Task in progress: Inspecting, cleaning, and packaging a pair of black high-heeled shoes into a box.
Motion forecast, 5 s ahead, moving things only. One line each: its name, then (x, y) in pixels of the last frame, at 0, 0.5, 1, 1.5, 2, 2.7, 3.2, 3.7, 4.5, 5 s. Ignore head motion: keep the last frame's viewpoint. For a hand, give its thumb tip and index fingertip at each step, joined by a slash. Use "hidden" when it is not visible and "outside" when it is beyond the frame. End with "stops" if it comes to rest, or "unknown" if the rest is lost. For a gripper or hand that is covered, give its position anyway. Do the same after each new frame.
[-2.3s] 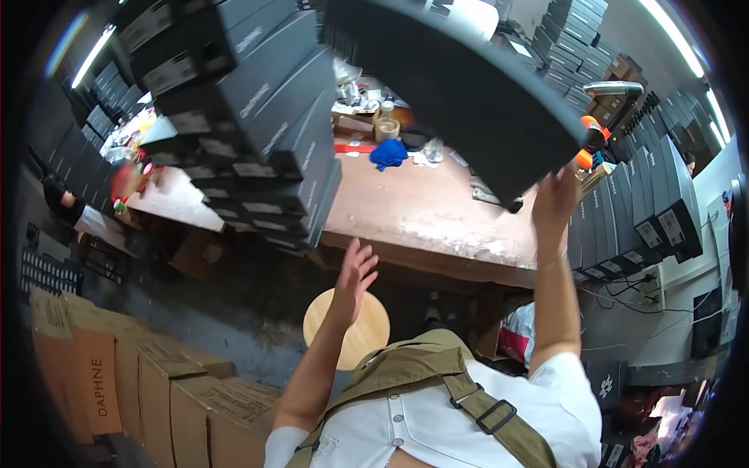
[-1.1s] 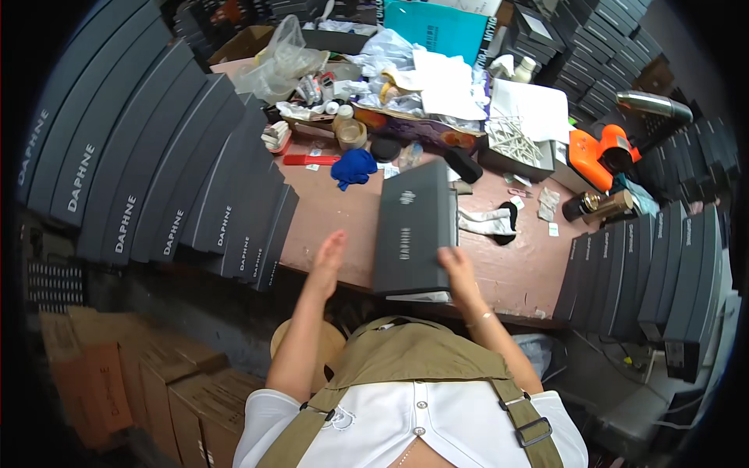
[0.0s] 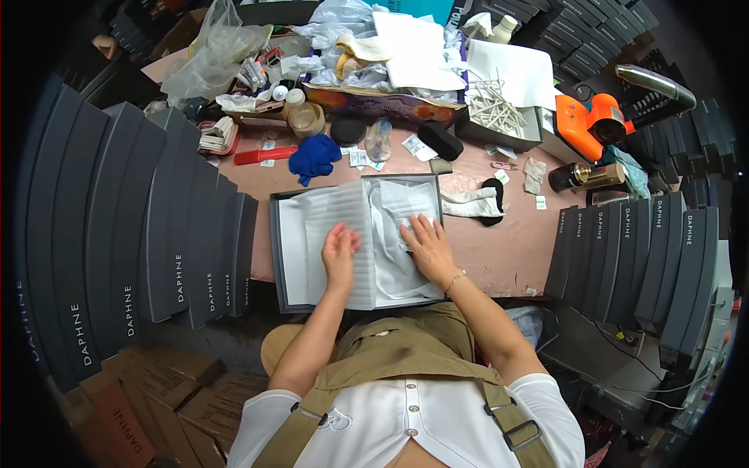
white ribbed foam sheet: (339, 240) (360, 244) (352, 240) (352, 240) (391, 242) (400, 242) (400, 237) (409, 245) stops
black high-heeled shoe: hidden hidden hidden hidden hidden hidden hidden hidden (339, 224) (430, 232)
white translucent shoe bag: hidden hidden hidden (392, 215) (392, 215) (392, 215) (392, 215) (390, 217) (345, 266) (288, 234)
white translucent shoe bag: (400, 234) (400, 234) (393, 234) (494, 252) (490, 270) stops
small white tags and packets: hidden (372, 263) (325, 259) (379, 254) (389, 243) stops
left hand: (347, 232)/(346, 224) (361, 244)/(371, 236) (316, 240)/(329, 235) (384, 237)/(387, 237) (355, 238)/(343, 226) (361, 238)/(356, 239) (359, 239)/(365, 227) (397, 273)/(397, 255) (340, 268)/(349, 252) (254, 249)/(249, 241)
right hand: (417, 245)/(405, 228) (395, 272)/(396, 247) (402, 260)/(404, 236) (496, 269)/(509, 250) (454, 240)/(449, 233) (401, 252)/(423, 221) (438, 248)/(441, 218) (408, 202)/(401, 184) (373, 324)/(373, 314) (474, 242)/(463, 226)

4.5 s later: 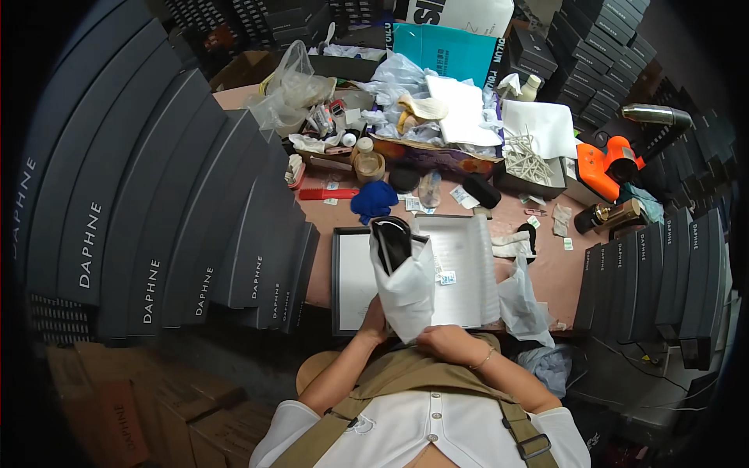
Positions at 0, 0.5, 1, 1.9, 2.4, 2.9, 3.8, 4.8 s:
black high-heeled shoe: (396, 257) (474, 263) (417, 293) (416, 307) (393, 313) (414, 330) (411, 345) (406, 345)
white translucent shoe bag: (405, 287) (351, 262) (333, 266) stops
white toe insert: hidden hidden hidden hidden (382, 295) (404, 309) (447, 247) (447, 247)
translucent plastic shoe support: hidden (459, 250) (412, 285) (413, 288) (439, 270) (430, 234) stops
white shoe support stick: hidden (486, 265) (425, 308) hidden hidden hidden hidden hidden
left hand: (393, 296)/(400, 284) (315, 275)/(310, 267) (414, 293)/(405, 274) (408, 296)/(408, 286) (364, 298)/(394, 295) (382, 306)/(411, 305) (386, 280)/(388, 278) (393, 281)/(400, 283)
right hand: (422, 344)/(422, 337) (510, 269)/(501, 258) (435, 315)/(429, 311) (419, 295)/(428, 287) (445, 284)/(452, 281) (415, 317)/(418, 310) (382, 318)/(384, 318) (396, 319)/(403, 316)

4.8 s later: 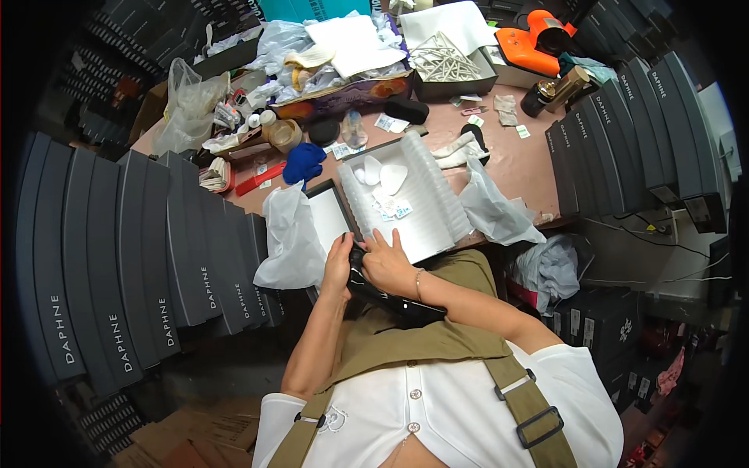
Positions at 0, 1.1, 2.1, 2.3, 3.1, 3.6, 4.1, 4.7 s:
black high-heeled shoe: (386, 292) (388, 279) (371, 250) (371, 247) (374, 250) (374, 253) (377, 242) (369, 253)
white toe insert: (393, 178) (393, 178) (393, 178) (389, 185) (363, 237) (359, 238) (355, 236) (352, 233)
translucent plastic shoe support: (369, 171) (369, 171) (369, 171) (369, 171) (369, 171) (368, 174) (368, 231) (360, 239)
left hand: (346, 233)/(355, 232) (345, 222)/(358, 217) (334, 245)/(371, 232) (332, 244)/(367, 230) (358, 240)/(363, 231) (359, 246)/(371, 243) (362, 236)/(362, 233) (348, 252)/(366, 246)
right hand: (365, 270)/(372, 264) (373, 283)/(371, 268) (402, 178)/(394, 170) (401, 180)/(390, 171) (389, 251)/(372, 236) (376, 181)/(373, 170) (379, 226)/(371, 215) (376, 185)/(370, 170)

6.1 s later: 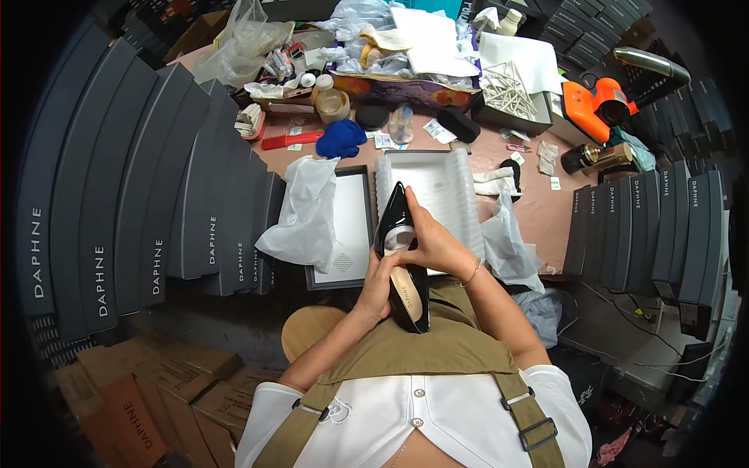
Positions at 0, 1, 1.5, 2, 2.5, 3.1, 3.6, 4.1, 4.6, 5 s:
black high-heeled shoe: (403, 257) (352, 237) (360, 242) (380, 232) (401, 195) (384, 203) (366, 208) (354, 216) (365, 212) (383, 215)
black polishing sponge: (511, 175) (511, 175) (511, 175) (511, 175) (501, 174) (537, 148) (423, 234) (430, 256) (462, 238) (482, 216)
left hand: (395, 255)/(393, 241) (360, 249)/(374, 248) (375, 257)/(395, 254) (386, 240)/(391, 232) (412, 195)/(414, 192) (388, 193)/(397, 193) (360, 199)/(384, 200) (357, 198)/(366, 205) (380, 231)/(386, 218) (387, 253)/(404, 231)
right hand: (397, 248)/(411, 188) (388, 289)/(383, 258) (390, 273)/(380, 263) (431, 241)/(432, 240) (504, 186)/(510, 190) (526, 156)/(534, 140) (432, 255)/(428, 229) (433, 263)/(433, 243) (461, 242)/(466, 225) (483, 214)/(488, 198)

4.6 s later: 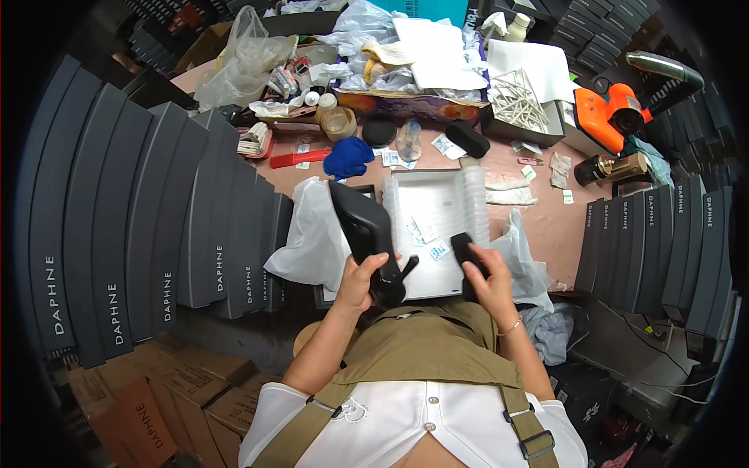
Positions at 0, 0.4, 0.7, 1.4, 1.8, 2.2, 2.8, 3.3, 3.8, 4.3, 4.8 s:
black high-heeled shoe: (369, 239) (385, 244) (382, 253) (409, 270) (407, 251) (429, 254) (442, 260) (339, 222) stops
white translucent shoe bag: (521, 263) (521, 263) (521, 263) (521, 263) (521, 263) (521, 263) (521, 263) (521, 263) (506, 250) (430, 240) (437, 296)
black polishing sponge: (468, 261) (489, 238) (473, 213) (480, 213) (473, 234) (456, 228) (435, 219) (491, 172) stops
white toe insert: hidden hidden hidden hidden hidden (434, 230) (374, 211) (342, 202) stops
translucent plastic shoe support: hidden hidden hidden hidden hidden (432, 236) (373, 218) (341, 208) stops
left hand: (384, 258)/(391, 243) (389, 282)/(407, 257) (390, 274)/(399, 255) (401, 291)/(426, 276) (418, 288)/(416, 268) (409, 279)/(392, 240) (406, 287)/(417, 285) (323, 264)/(346, 255) (457, 266)/(448, 239) (355, 243)/(381, 228) (366, 277)/(386, 269)
right hand: (467, 266)/(472, 248) (489, 237)/(496, 220) (475, 213)/(482, 190) (477, 210)/(482, 198) (471, 230)/(475, 214) (441, 245)/(445, 223) (446, 240)/(438, 231) (510, 197)/(531, 180) (520, 274)/(510, 246) (461, 303)/(454, 284) (498, 309)/(479, 302)

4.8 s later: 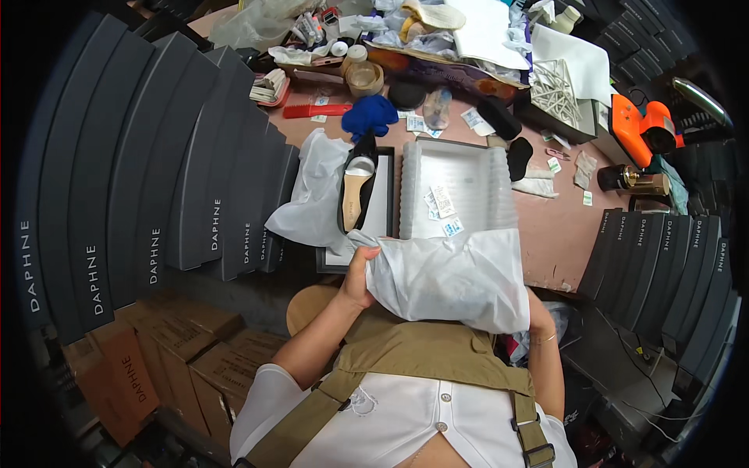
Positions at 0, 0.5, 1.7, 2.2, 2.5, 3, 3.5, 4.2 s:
black high-heeled shoe: hidden hidden hidden (540, 215) (451, 208) (451, 213) (422, 203) (410, 246)
white translucent shoe bag: (447, 278) (466, 231) (430, 202) (446, 202) (452, 197) stops
white shoe support stick: hidden hidden hidden (542, 240) (456, 235) (458, 230) hidden hidden
translucent plastic shoe support: hidden hidden hidden (543, 191) (453, 194) (457, 206) (424, 193) (401, 229)
left hand: (376, 248)/(399, 242) (342, 221)/(335, 216) (375, 212)/(391, 208) (455, 265)/(454, 248) (454, 216)/(459, 213) (443, 210)/(446, 196) (422, 201)/(421, 187) (373, 223)/(412, 221)
right hand: (507, 303)/(488, 291) (513, 276)/(510, 256) (480, 267)/(483, 245) (527, 268)/(547, 249) (466, 263)/(465, 245) (461, 250)/(462, 256) (527, 148)/(539, 121) (418, 243)/(418, 229)

